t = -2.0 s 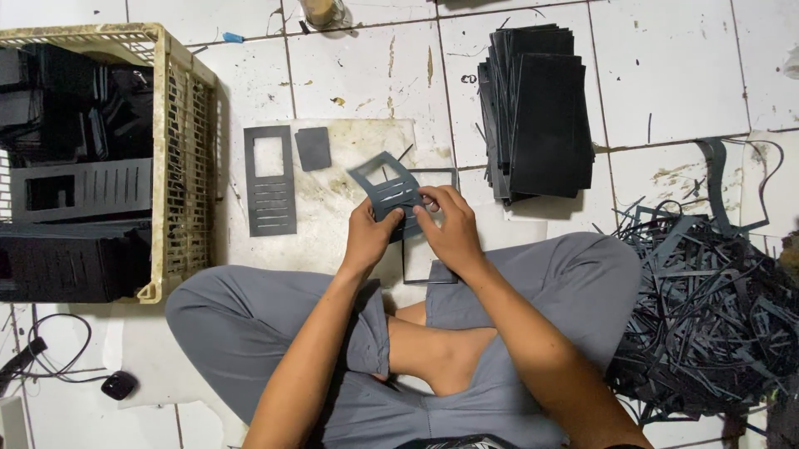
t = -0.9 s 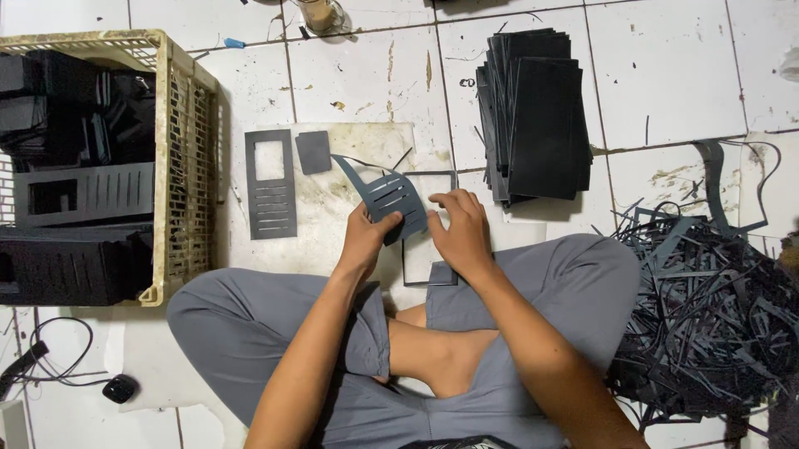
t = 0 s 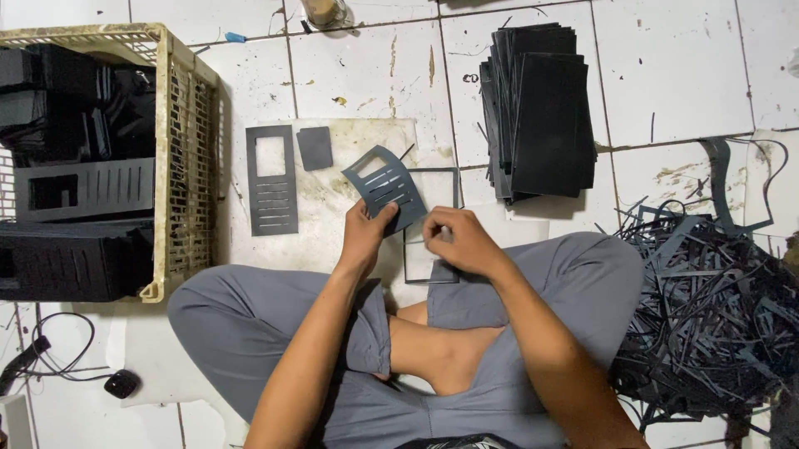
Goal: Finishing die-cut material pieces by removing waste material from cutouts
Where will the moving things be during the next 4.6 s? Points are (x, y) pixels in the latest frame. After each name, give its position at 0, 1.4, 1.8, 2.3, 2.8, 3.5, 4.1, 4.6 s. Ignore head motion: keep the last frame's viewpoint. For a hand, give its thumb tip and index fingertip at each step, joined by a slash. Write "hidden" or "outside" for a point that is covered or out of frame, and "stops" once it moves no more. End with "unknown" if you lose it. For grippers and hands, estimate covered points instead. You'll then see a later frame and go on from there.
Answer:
dark slotted die-cut panel: (387, 190) (380, 192) (395, 201) (403, 194) (305, 203) (286, 198) (274, 194) (273, 189)
dark slotted die-cut panel: (552, 123) (552, 123) (552, 123) (552, 123) (552, 123) (552, 123) (552, 123) (554, 140)
left hand: (395, 207)/(391, 200) (400, 213)/(393, 217) (408, 238)/(414, 223) (384, 215)/(386, 210) (270, 208)/(269, 201) (252, 211)/(253, 213) (247, 201)/(247, 203) (496, 189)/(491, 195)
right hand: (428, 244)/(428, 243) (418, 218)/(419, 195) (415, 214)/(411, 202) (430, 205)/(420, 200) (325, 209)/(325, 191) (294, 199)/(301, 182) (323, 236)/(322, 217) (568, 181)/(580, 172)

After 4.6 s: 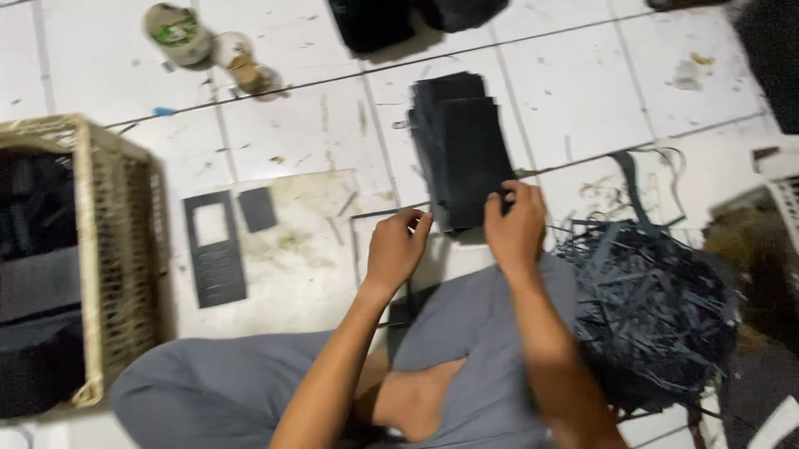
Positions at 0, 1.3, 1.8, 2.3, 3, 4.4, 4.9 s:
dark slotted die-cut panel: (477, 162) (342, 248) (357, 257) (357, 258) (368, 265) (352, 272) (356, 267)
small black rectangular cutout: hidden hidden (358, 235) (372, 222) (267, 205) (255, 199) (255, 199)
thin black border offcut: hidden hidden hidden hidden hidden (383, 250) (380, 223)
left hand: (428, 217)/(426, 222) (311, 245)/(320, 246) (333, 242)/(345, 241) (327, 243)/(338, 240) (332, 254)/(340, 244) (346, 237)/(343, 254) (341, 227)/(360, 239)
right hand: (494, 198)/(503, 189) (352, 261)/(352, 244) (351, 252)/(364, 216) (377, 225)/(377, 217) (280, 206)/(279, 197) (374, 219)/(369, 226) (383, 207)/(376, 198)

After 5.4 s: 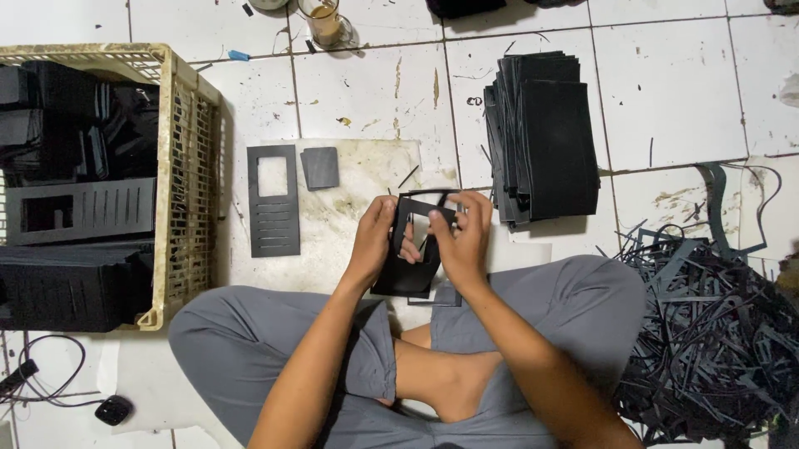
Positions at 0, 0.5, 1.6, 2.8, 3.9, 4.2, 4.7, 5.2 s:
dark slotted die-cut panel: (409, 252) (402, 261) (391, 207) (412, 233) (404, 230) (396, 225) (402, 230) (394, 220)
thin black border offcut: (444, 210) (431, 221) (437, 240) stops
left hand: (387, 202)/(403, 206) (389, 204)/(397, 210) (392, 219)/(396, 235) (403, 235)/(403, 230) (406, 234)/(397, 228) (415, 236)/(412, 234) (406, 234)/(399, 234) (400, 231)/(398, 230)
right hand: (434, 212)/(451, 198) (412, 236)/(415, 233) (418, 248)/(420, 249) (419, 241)/(418, 232) (415, 238)/(414, 238) (423, 233)/(420, 238) (418, 235)/(415, 232) (418, 232)/(416, 232)

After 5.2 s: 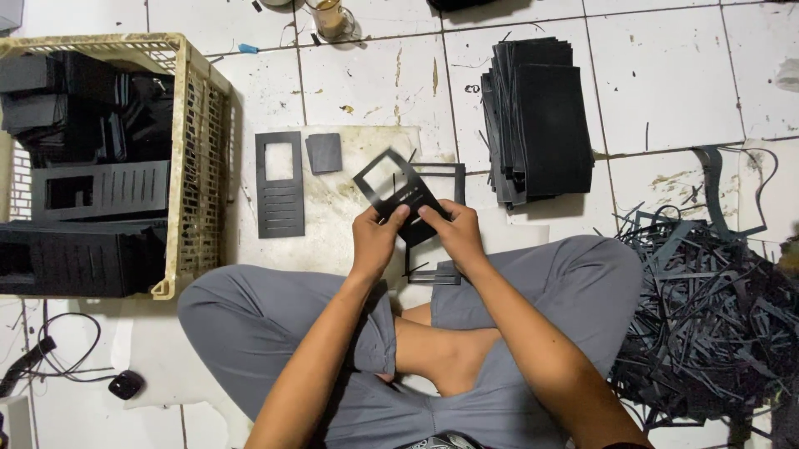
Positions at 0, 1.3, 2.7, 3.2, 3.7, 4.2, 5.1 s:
left hand: (405, 210)/(403, 210) (415, 201)/(404, 221) (401, 204)/(394, 209) (394, 198)/(405, 223) (392, 196)/(406, 201) (411, 211)/(401, 182) (402, 207)/(390, 197)
right hand: (422, 212)/(421, 212) (420, 212)/(418, 212) (418, 214)/(415, 211) (423, 215)/(413, 188) (423, 209)/(412, 203) (414, 204)/(415, 194) (441, 205)/(441, 193)

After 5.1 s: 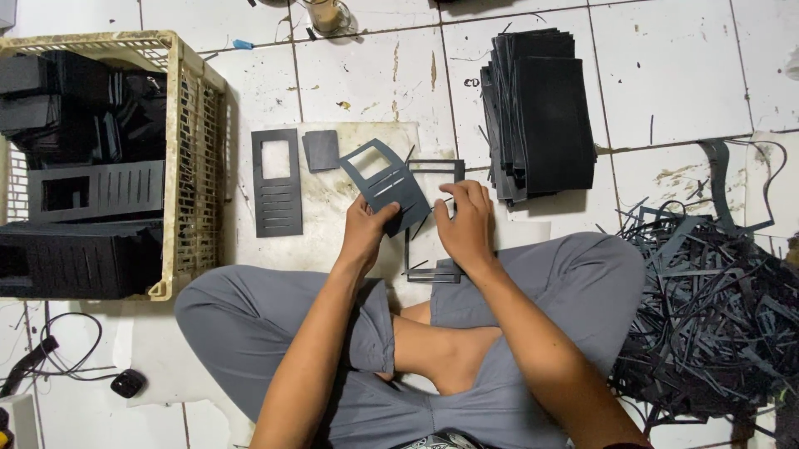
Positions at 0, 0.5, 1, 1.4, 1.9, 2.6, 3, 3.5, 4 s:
dark slotted die-cut panel: (388, 188) (395, 187) (397, 187) (386, 185) (396, 189) (400, 188) (404, 189) (388, 180) (388, 181)
left hand: (400, 206)/(388, 196) (407, 211)/(406, 197) (407, 208)/(406, 200) (394, 201)/(388, 195) (409, 212)/(403, 198) (409, 212)/(407, 192) (406, 210)/(403, 187) (399, 204)/(394, 200) (396, 206)/(393, 195)
right hand: (440, 204)/(440, 191) (419, 206)/(421, 192) (413, 212)/(420, 212) (422, 229)/(430, 230) (423, 203)/(422, 190) (422, 207)/(424, 195) (425, 206)/(428, 204) (403, 234)/(413, 229) (442, 222)/(434, 205)

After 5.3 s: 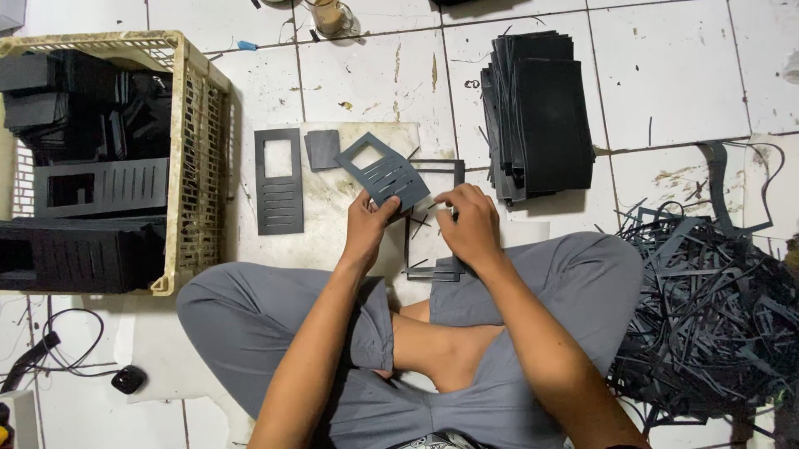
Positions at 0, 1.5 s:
right hand: (446, 210)/(437, 203) (408, 265)/(405, 263)

